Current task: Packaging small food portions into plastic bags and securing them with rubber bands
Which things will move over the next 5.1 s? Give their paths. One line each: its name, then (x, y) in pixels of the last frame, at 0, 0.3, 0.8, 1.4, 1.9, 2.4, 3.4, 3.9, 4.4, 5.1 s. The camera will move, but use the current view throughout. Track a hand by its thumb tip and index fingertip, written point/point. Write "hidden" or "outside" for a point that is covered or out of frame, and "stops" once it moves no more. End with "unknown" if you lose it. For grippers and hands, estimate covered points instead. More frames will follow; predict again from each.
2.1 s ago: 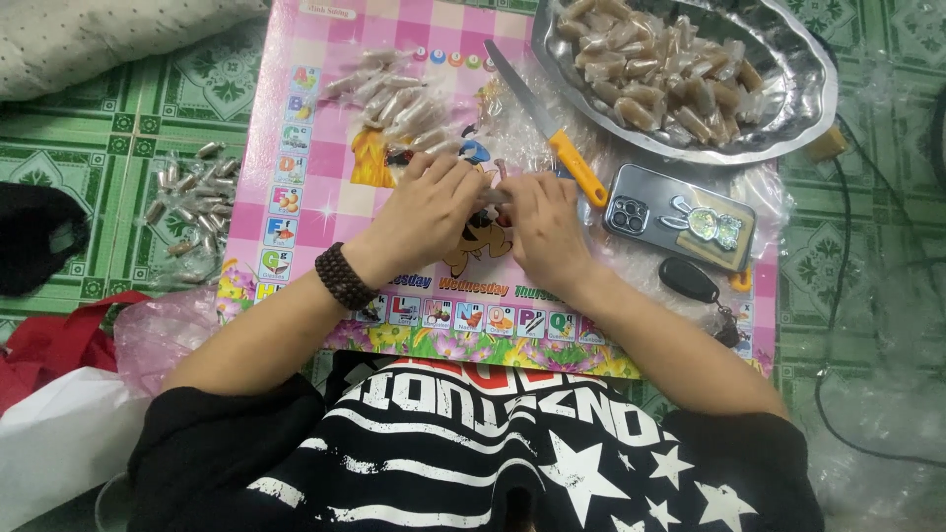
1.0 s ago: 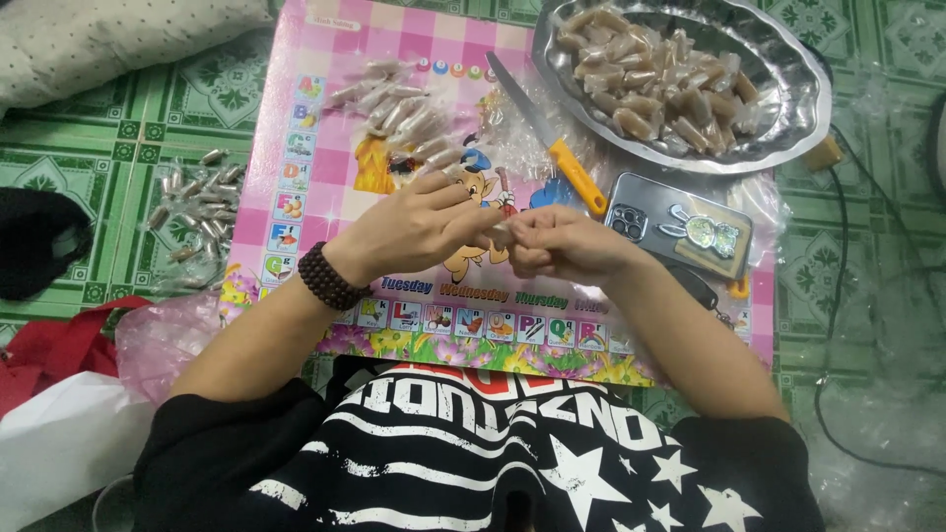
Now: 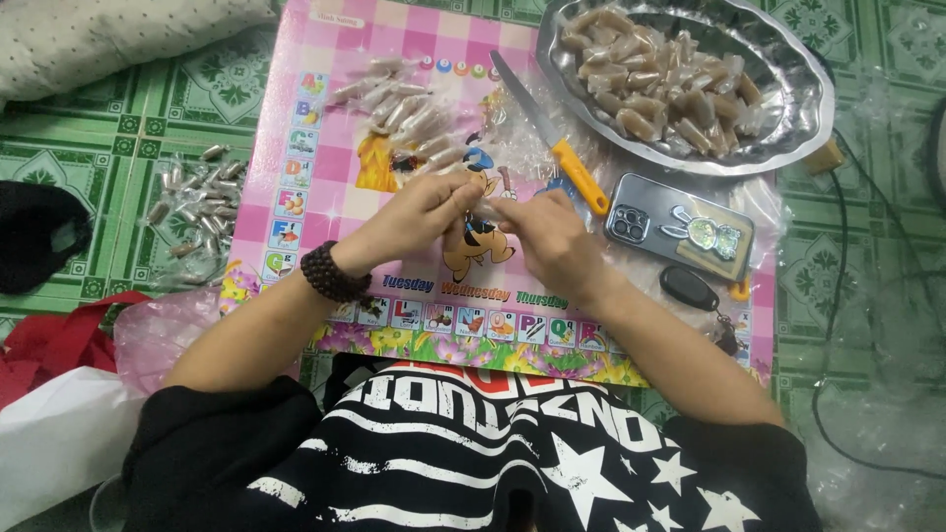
knife with orange handle: (553, 136) (553, 136) (553, 136) (553, 136) (553, 136) (553, 136) (553, 136) (553, 136) (553, 136) (527, 162)
small brown candy in clear wrap: (485, 210) (496, 220) (499, 206) (485, 206) (503, 208) (437, 139) hidden hidden hidden hidden
small brown candy piece: hidden hidden hidden hidden hidden hidden (567, 24) (499, 190) (454, 256) (471, 229)
clear plastic wrapper sheet: hidden hidden hidden hidden hidden hidden hidden hidden (511, 132) (503, 185)
left hand: (482, 191)/(480, 214) (478, 227)/(502, 194) (482, 203)/(506, 166) (474, 187)/(478, 217) (481, 200)/(504, 185) (439, 138)/(445, 120) (568, 31)/(555, 22) (496, 206)/(499, 196) (470, 138)/(499, 132) (493, 225)/(496, 230)
right hand: (503, 215)/(490, 202) (518, 200)/(514, 235) (513, 202)/(501, 205) (500, 214)/(488, 196) (523, 194)/(503, 204) (487, 228)/(474, 224) (477, 256)/(466, 255) (508, 205)/(510, 184) (468, 268)/(468, 258) (532, 182)/(538, 175)

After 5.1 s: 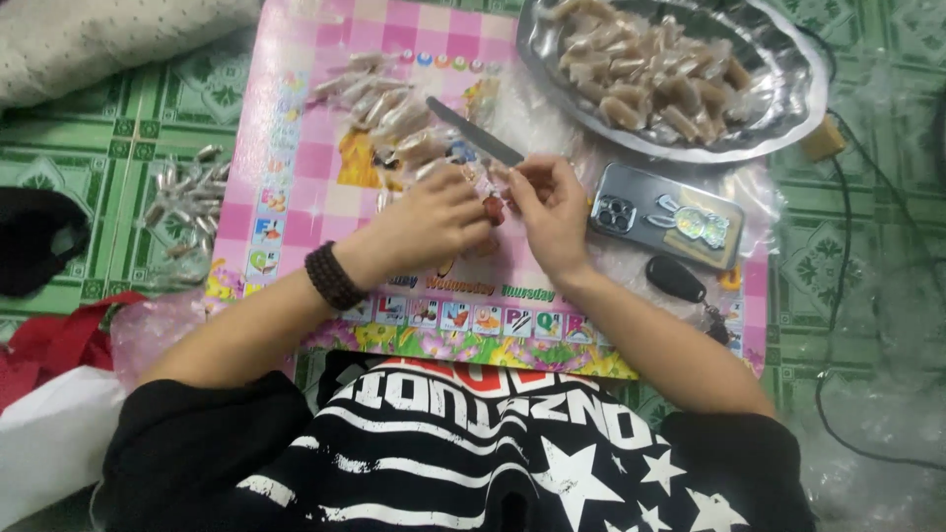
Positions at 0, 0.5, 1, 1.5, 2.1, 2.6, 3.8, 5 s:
small brown candy piece: (454, 225) (466, 206) (474, 217) (476, 218) (476, 218) (473, 206) (476, 203) (463, 213)
clear plastic wrapper sheet: (486, 180) (466, 213) (471, 224) (475, 224) (477, 216) (473, 206) (476, 203) (463, 213)
left hand: (477, 221)/(480, 225) (447, 205)/(456, 193) (479, 275)/(462, 221) (462, 220)/(462, 219) (461, 225)/(467, 210) (468, 214)/(464, 213) (465, 204)/(467, 208) (448, 189)/(470, 186)
right hand: (516, 177)/(522, 170) (483, 205)/(482, 198) (481, 230)/(474, 215) (490, 222)/(485, 212) (487, 215)/(485, 176) (478, 224)/(477, 213) (480, 210)/(483, 203) (485, 220)/(471, 199)

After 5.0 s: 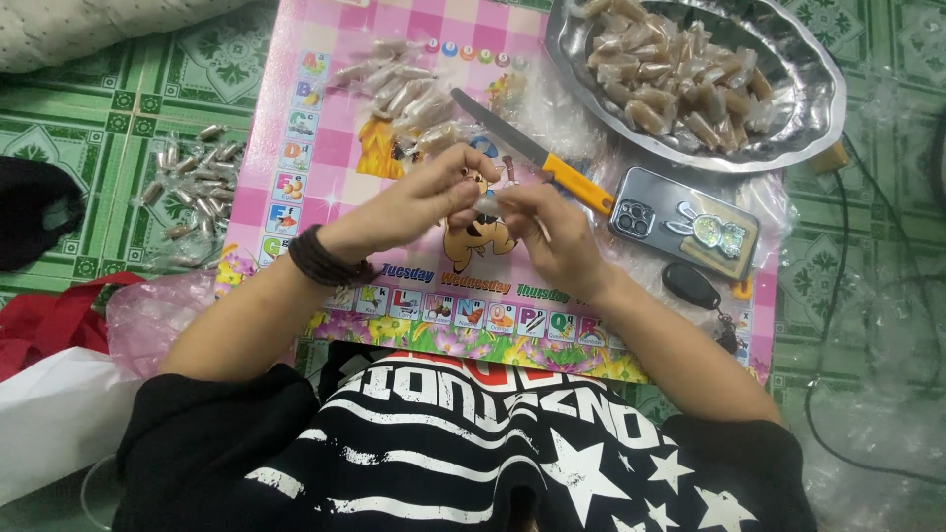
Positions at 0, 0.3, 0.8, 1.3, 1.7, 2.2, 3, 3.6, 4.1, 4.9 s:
small brown candy piece: (488, 205) (495, 208) (497, 205) (511, 210) (507, 202) (492, 206) (504, 197) (484, 200) (432, 120) hidden
clear plastic wrapper sheet: (488, 205) (495, 208) (497, 205) (511, 210) (507, 202) (492, 206) (504, 197) (484, 200) (432, 120) hidden
left hand: (474, 180)/(496, 178) (479, 207)/(504, 183) (490, 201)/(487, 200) (492, 202)/(491, 197) (487, 202)/(505, 195) (479, 187)/(487, 210) (485, 195)/(511, 175) (468, 179)/(470, 214) (439, 116)/(430, 109) (540, 139)/(554, 111)
right hand: (510, 214)/(497, 192) (508, 205)/(496, 192) (511, 218)/(501, 206) (530, 191)/(523, 234) (516, 198)/(506, 203) (507, 209)/(502, 194) (527, 191)/(513, 215) (499, 210)/(491, 178) (496, 221)/(493, 195) (493, 225)/(500, 215)

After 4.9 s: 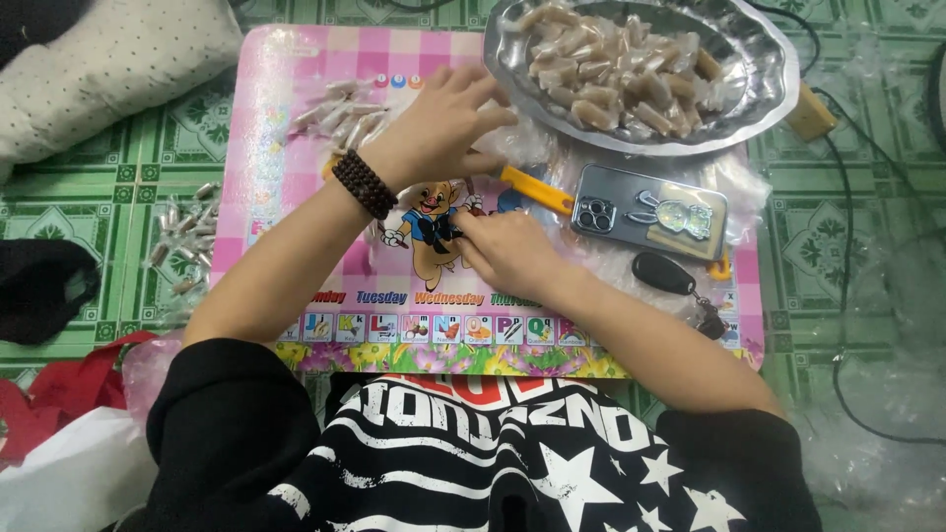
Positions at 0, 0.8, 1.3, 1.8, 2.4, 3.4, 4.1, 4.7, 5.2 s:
small brown candy piece: hidden hidden (527, 21) (486, 62) (464, 216) (463, 228) (462, 225) (463, 207) (462, 205)
clear plastic wrapper sheet: (511, 136) (502, 207) (477, 201) (477, 203) (460, 225) (462, 236) (461, 231) (464, 197) (461, 202)
left hand: (498, 154)/(507, 125) (489, 220)/(486, 215) (514, 27)/(519, 16) (471, 58)/(469, 63) (460, 242)/(456, 208) (467, 262)/(451, 238) (452, 241)/(453, 224) (443, 210)/(451, 203) (446, 200)/(450, 191)
right hand: (462, 241)/(468, 231) (522, 164)/(481, 158) (497, 180)/(472, 171) (500, 178)/(474, 172) (475, 203)/(464, 177) (475, 234)/(465, 222) (469, 234)/(460, 220) (470, 213)/(472, 184) (470, 212)/(463, 192)

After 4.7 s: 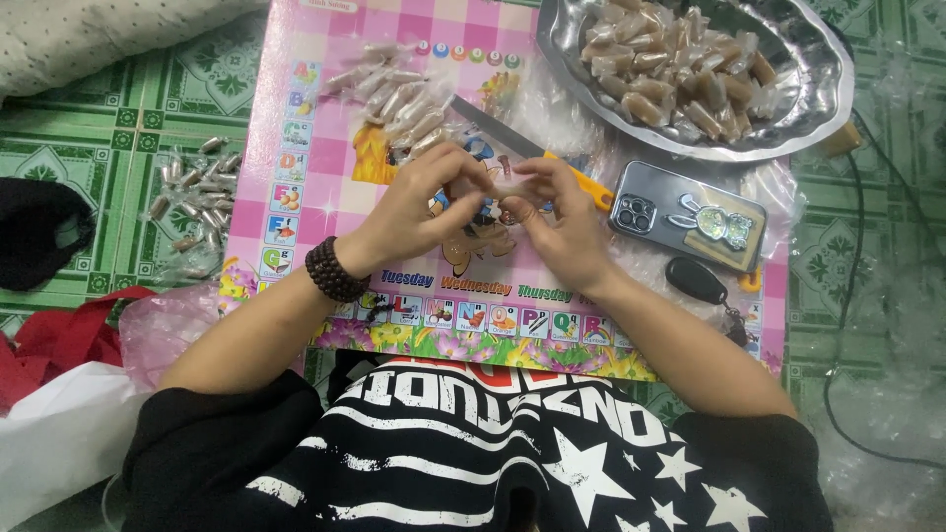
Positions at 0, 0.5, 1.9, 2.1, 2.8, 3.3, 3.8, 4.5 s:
small brown candy piece: (500, 192) (500, 190) (493, 201) (488, 213) (501, 208) (493, 202) (497, 210) (503, 201)
clear plastic wrapper sheet: (503, 182) (500, 187) (493, 201) (488, 213) (501, 208) (493, 202) (497, 210) (503, 201)
left hand: (478, 193)/(488, 187) (483, 183)/(488, 175) (478, 182)/(469, 199) (469, 189)/(449, 229) (480, 214)/(486, 201) (477, 184)/(459, 212) (475, 205)/(483, 190) (482, 204)/(495, 187)
right hand: (506, 200)/(512, 169) (507, 199)/(504, 177) (504, 208)/(499, 219) (491, 219)/(493, 196) (526, 193)/(508, 227) (507, 201)/(496, 185) (522, 200)/(508, 236) (529, 193)/(508, 215)

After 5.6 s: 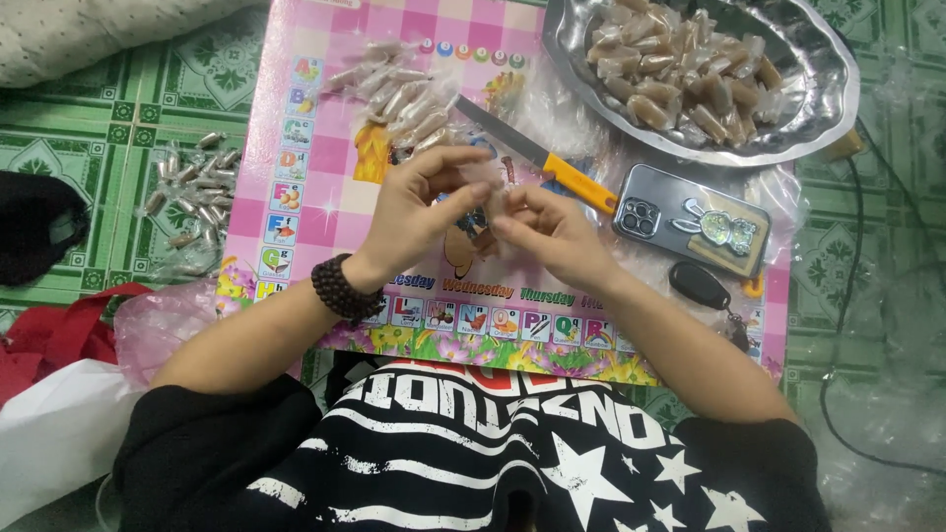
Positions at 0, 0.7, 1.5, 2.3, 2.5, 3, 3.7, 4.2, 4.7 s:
small brown candy piece: (497, 205) (501, 207) (507, 204) (504, 215) (503, 213) (503, 221) (511, 225) (502, 214) (502, 221)
clear plastic wrapper sheet: (486, 186) (487, 193) (492, 199) (488, 199) (487, 198) (488, 201) (504, 223) (499, 214) (498, 214)
left hand: (488, 188)/(490, 158) (494, 190)/(509, 164) (480, 202)/(468, 104) (490, 197)/(461, 115) (494, 200)/(466, 121) (498, 196)/(465, 122) (501, 205)/(522, 182) (490, 202)/(505, 186) (489, 199)/(501, 190)
right hand: (498, 224)/(486, 207) (500, 222)/(507, 200) (525, 193)/(507, 184) (519, 191)/(508, 189) (510, 203)/(513, 198) (506, 209)/(513, 204) (508, 204)/(508, 191) (501, 214)/(504, 185) (500, 215)/(499, 189)

